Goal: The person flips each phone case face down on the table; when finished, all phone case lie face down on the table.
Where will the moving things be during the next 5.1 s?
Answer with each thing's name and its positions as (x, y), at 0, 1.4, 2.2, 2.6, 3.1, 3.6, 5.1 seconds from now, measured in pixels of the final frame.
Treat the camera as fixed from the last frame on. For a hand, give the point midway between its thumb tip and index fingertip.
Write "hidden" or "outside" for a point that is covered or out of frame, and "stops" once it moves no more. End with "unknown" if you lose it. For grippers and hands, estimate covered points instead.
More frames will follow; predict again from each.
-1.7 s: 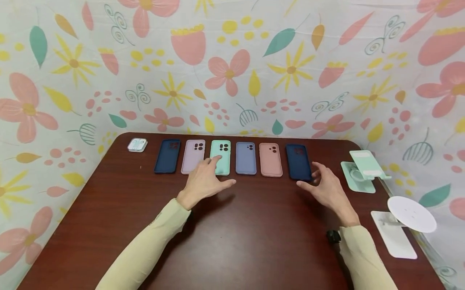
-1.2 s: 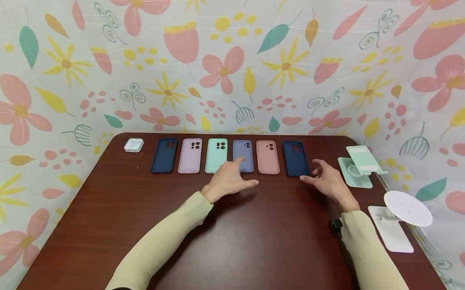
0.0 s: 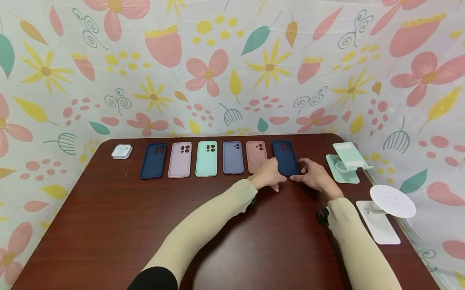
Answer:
left hand: (289, 169) (291, 167) (301, 169) (301, 169) (300, 167) (294, 163) (287, 158)

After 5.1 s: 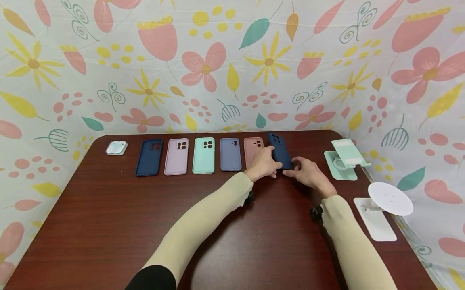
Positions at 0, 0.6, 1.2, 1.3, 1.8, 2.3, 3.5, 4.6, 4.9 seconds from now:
left hand: (286, 155) (286, 158) (286, 161) (286, 161) (286, 160) (290, 166) (262, 159) (258, 170) (259, 170)
right hand: (295, 166) (300, 168) (303, 169) (303, 169) (304, 169) (303, 169) (280, 163) (269, 165) (270, 164)

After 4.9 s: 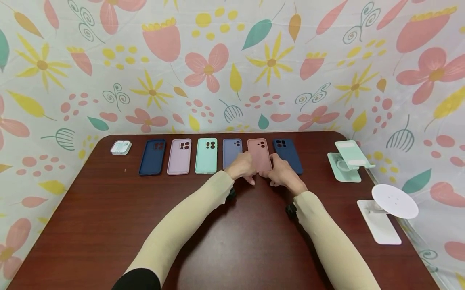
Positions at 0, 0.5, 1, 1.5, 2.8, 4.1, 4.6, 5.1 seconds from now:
left hand: (261, 171) (268, 170) (272, 166) (274, 166) (266, 154) (258, 154) (261, 157) (262, 162)

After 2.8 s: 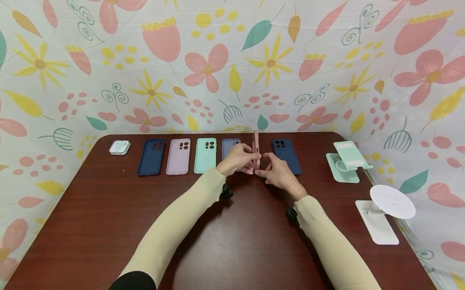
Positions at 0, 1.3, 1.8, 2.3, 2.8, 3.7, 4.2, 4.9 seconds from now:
left hand: (265, 154) (257, 155) (260, 158) (261, 163) (261, 167) (258, 160) (250, 160) (233, 159)
right hand: (267, 164) (269, 167) (272, 167) (273, 168) (274, 167) (273, 165) (259, 162) (247, 164)

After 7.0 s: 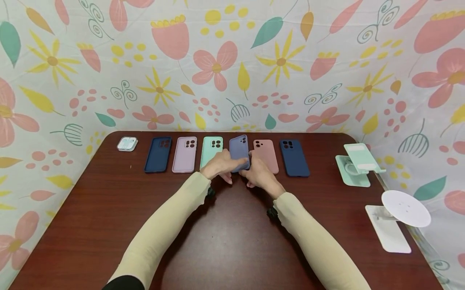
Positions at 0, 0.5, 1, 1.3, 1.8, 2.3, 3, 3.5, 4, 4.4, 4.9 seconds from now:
left hand: (248, 162) (248, 159) (251, 164) (249, 159) (245, 149) (242, 150) (237, 152) (239, 157) (239, 160) (239, 162) (240, 165)

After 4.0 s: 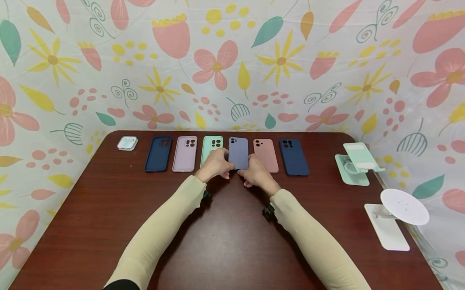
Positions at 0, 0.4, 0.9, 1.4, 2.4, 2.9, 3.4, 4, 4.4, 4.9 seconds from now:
left hand: (239, 159) (240, 161) (240, 164) (238, 159) (213, 155) (210, 160) (211, 161) (213, 165) (215, 162) (221, 160)
right hand: (252, 163) (253, 164) (253, 163) (250, 161) (230, 163) (225, 165) (223, 169) (224, 166) (224, 164) (224, 160)

